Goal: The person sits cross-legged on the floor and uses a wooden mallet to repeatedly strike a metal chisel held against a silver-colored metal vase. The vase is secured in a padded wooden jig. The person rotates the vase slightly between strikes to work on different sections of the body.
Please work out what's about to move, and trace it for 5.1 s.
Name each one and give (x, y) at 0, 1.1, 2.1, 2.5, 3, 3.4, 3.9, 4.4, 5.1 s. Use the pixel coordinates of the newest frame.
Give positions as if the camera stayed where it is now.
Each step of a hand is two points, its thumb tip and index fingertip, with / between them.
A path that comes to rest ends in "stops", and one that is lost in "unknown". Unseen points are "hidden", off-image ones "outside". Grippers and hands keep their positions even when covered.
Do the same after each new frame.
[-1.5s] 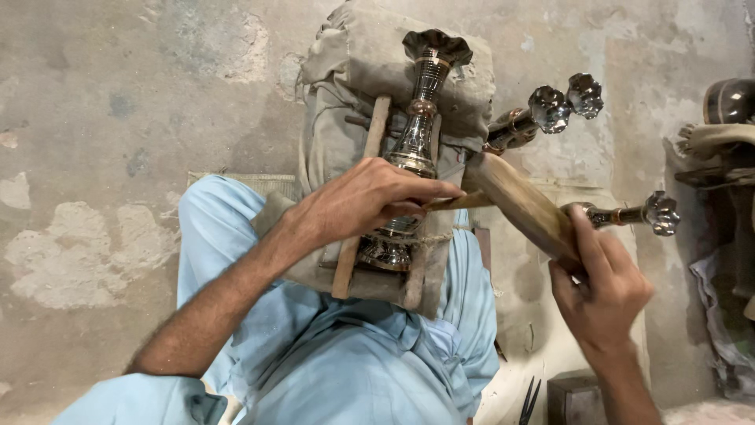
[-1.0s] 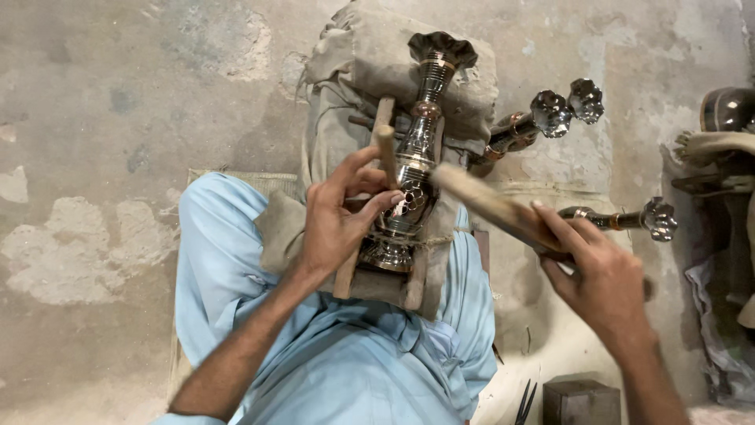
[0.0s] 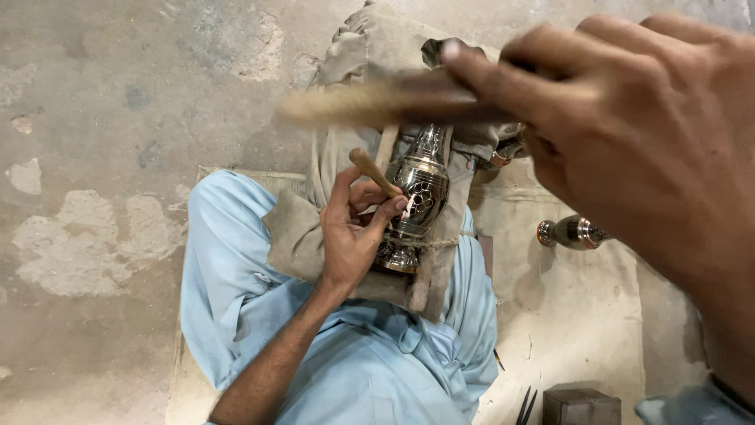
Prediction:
wooden mallet stick: (472, 100) (518, 215) (584, 232) (526, 217) (526, 151) (527, 131) (579, 174) (547, 267) (486, 251)
wooden-handled chisel: (379, 177) (456, 200) (446, 191) (395, 171) (385, 179) (398, 172) (440, 183) (452, 212) (463, 206)
left hand: (400, 201)/(375, 163) (418, 216)/(459, 193) (412, 210)/(450, 175) (408, 198)/(397, 154) (403, 199)/(381, 163) (408, 197)/(399, 156) (412, 209)/(438, 165) (413, 223)/(456, 203) (424, 213)/(465, 192)
right hand: (522, 115)/(469, 62) (529, 247)/(531, 192) (552, 254)/(600, 224) (542, 245)/(531, 193) (578, 184)/(552, 124) (563, 163)/(567, 92) (562, 229)/(607, 173) (521, 271)/(551, 238) (474, 291)/(505, 252)

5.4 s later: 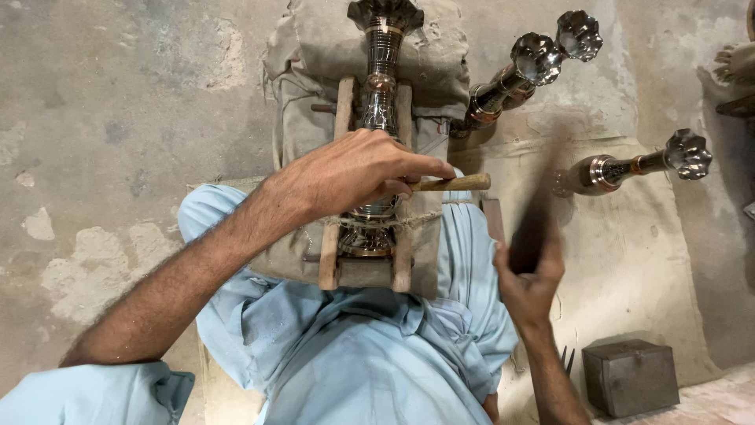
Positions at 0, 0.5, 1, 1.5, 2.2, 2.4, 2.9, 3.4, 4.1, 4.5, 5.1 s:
wooden mallet stick: (539, 213) (583, 193) (614, 118) (521, 154) (474, 103) (498, 121) (509, 142) (522, 188) (507, 231) (491, 211) (500, 207)
wooden-handled chisel: (448, 184) (445, 180) (415, 152) (361, 160) (357, 161) (369, 158) (411, 157) (432, 179) (434, 206) (440, 165) (442, 183)
left hand: (405, 195)/(451, 172) (402, 184)/(445, 163) (392, 181)/(403, 135) (381, 180)/(352, 141) (378, 180)/(350, 148) (381, 178)/(361, 144) (390, 187)/(404, 139) (386, 202)/(427, 171) (391, 201)/(433, 191) (399, 188)/(438, 153) (399, 187)/(442, 172)
right hand: (503, 243)/(528, 211) (518, 229)/(557, 200) (552, 183)/(570, 137) (549, 176)/(518, 138) (534, 123)/(498, 72) (553, 127)/(510, 90) (549, 167)/(544, 116) (528, 225)/(554, 182) (497, 255)/(525, 232) (479, 255)/(508, 211) (493, 246)/(524, 212)

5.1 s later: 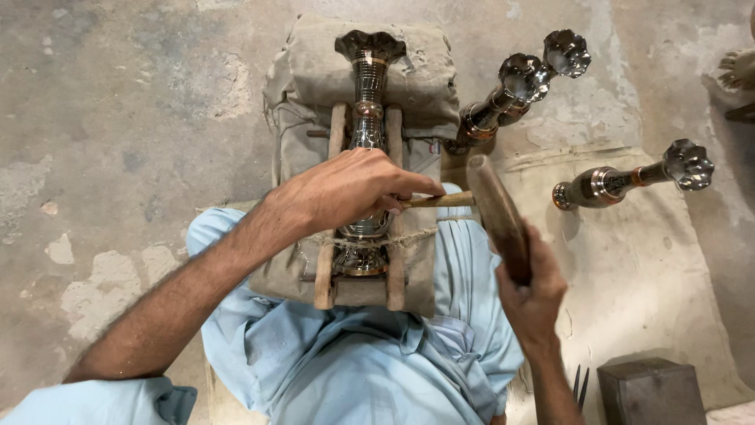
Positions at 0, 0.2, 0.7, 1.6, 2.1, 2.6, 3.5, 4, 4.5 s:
wooden mallet stick: (501, 222) (507, 221) (543, 171) (512, 155) (515, 149) (517, 164) (539, 165) (498, 197) (492, 217)
wooden-handled chisel: (439, 201) (438, 193) (404, 163) (377, 167) (387, 166) (411, 167) (425, 185) (429, 191) (432, 208)
left hand: (396, 205)/(439, 190) (394, 207)/(434, 183) (385, 197)/(395, 151) (379, 194)/(364, 151) (385, 195)/(377, 152) (390, 202)/(402, 154) (391, 213)/(422, 171) (384, 211)/(425, 178) (384, 208)/(429, 197)
right hand: (497, 261)/(527, 226) (503, 261)/(531, 217) (551, 210)/(556, 148) (543, 176)/(523, 131) (552, 164)/(520, 118) (552, 197)/(536, 139) (508, 234)/(564, 180) (510, 244)/(520, 204) (495, 260)/(509, 233)

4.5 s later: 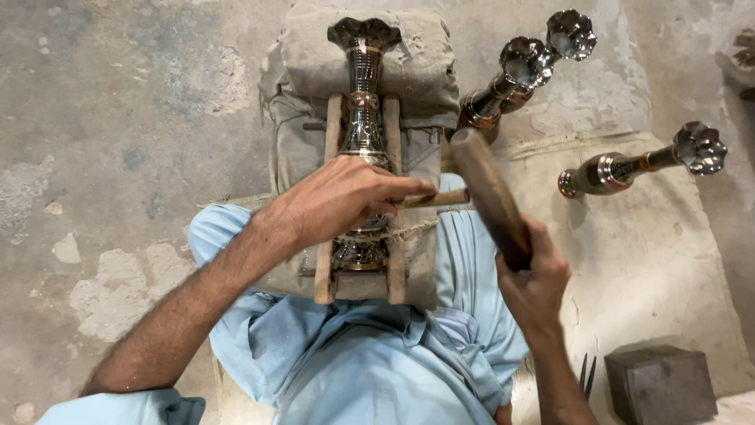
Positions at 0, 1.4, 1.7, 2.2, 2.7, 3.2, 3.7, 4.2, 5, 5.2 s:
wooden mallet stick: (495, 207) (543, 255) (478, 233) (519, 224) (560, 174) (539, 126) (526, 123) (538, 150) (516, 128) (529, 89)
wooden-handled chisel: (433, 199) (437, 204) (442, 172) (443, 183) (428, 155) (397, 143) (368, 156) (357, 164) (369, 157) (371, 151)
left hand: (385, 201)/(430, 189) (383, 180)/(442, 184) (399, 183)/(440, 159) (399, 191)/(446, 171) (395, 182)/(424, 139) (387, 179)/(388, 134) (379, 184)/(356, 143) (378, 181)/(350, 150) (378, 180)/(358, 141) (379, 181)/(361, 140)
right hand: (499, 251)/(513, 223) (486, 271)/(529, 251) (473, 276)/(491, 228) (507, 256)/(538, 224) (535, 211)/(570, 166) (572, 151)/(559, 93) (566, 140)/(546, 82) (554, 165)/(521, 126) (550, 151)/(514, 104) (556, 135)/(543, 61)

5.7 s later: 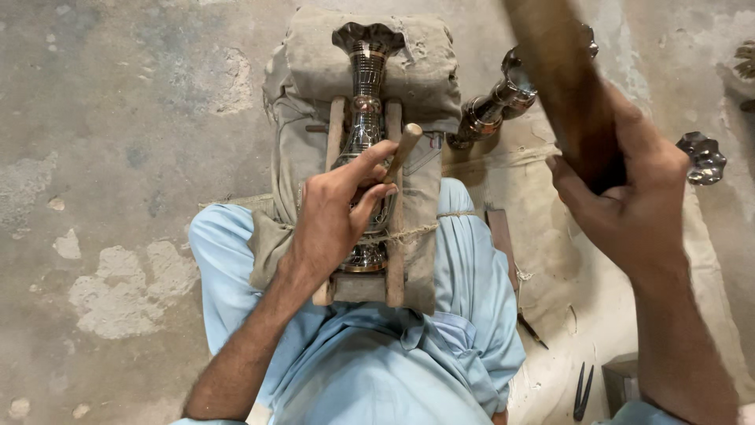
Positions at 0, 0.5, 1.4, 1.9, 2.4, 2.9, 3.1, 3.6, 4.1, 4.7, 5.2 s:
wooden mallet stick: (572, 100) (534, 152) (546, 171) (521, 194) (501, 193) (468, 226) (537, 195) (559, 174) (551, 129) (558, 60) (506, 80)
wooden-handled chisel: (401, 155) (408, 160) (420, 162) (424, 169) (410, 132) (442, 169) (443, 173) (435, 156) (404, 137) (379, 146) (361, 155)
left hand: (392, 188)/(390, 139) (394, 190)/(404, 140) (395, 193)/(412, 149) (388, 197)/(417, 155) (389, 178)/(405, 124) (400, 188)/(435, 159) (403, 193)/(441, 164) (401, 182)/(426, 148) (391, 173)/(400, 128) (385, 177)/(368, 132) (378, 180)/(357, 142)
right hand: (555, 158)/(592, 78) (563, 179)/(552, 118) (543, 212)/(555, 145) (536, 233)/(541, 175) (496, 250)/(522, 201) (480, 260)/(482, 212) (506, 237)/(527, 207) (526, 225)/(560, 172) (568, 185)/(566, 103) (592, 121)/(576, 27) (558, 128)/(515, 37)

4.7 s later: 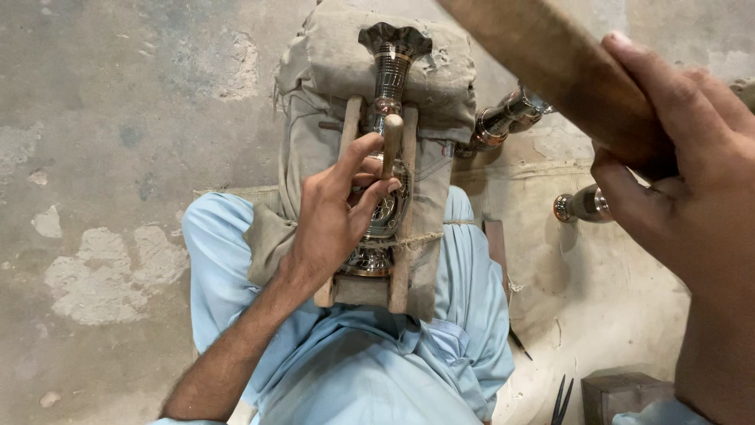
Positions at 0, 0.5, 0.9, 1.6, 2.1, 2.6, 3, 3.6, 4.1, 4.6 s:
wooden mallet stick: (584, 83) (532, 97) (547, 131) (531, 131) (535, 124) (545, 128) (584, 109) (521, 195) (526, 228) (542, 276)
wooden-handled chisel: (390, 149) (372, 156) (370, 152) (368, 171) (379, 152) (393, 146) (405, 146) (417, 138) (443, 182) (447, 210)
left hand: (393, 180)/(382, 134) (386, 183)/(369, 143) (388, 183)/(366, 145) (387, 183)/(362, 155) (390, 183)/(370, 141) (396, 180)/(383, 135) (399, 183)/(398, 137) (394, 177)/(409, 134) (402, 198)/(438, 173) (406, 211)/(447, 200)
right hand: (609, 145)/(608, 53) (575, 149)/(548, 56) (589, 170)/(552, 99) (573, 155)/(520, 76) (574, 147)/(528, 79) (583, 156)/(541, 96) (573, 166)/(607, 85) (513, 243)/(543, 185) (498, 261)/(530, 225) (499, 280)/(539, 268)

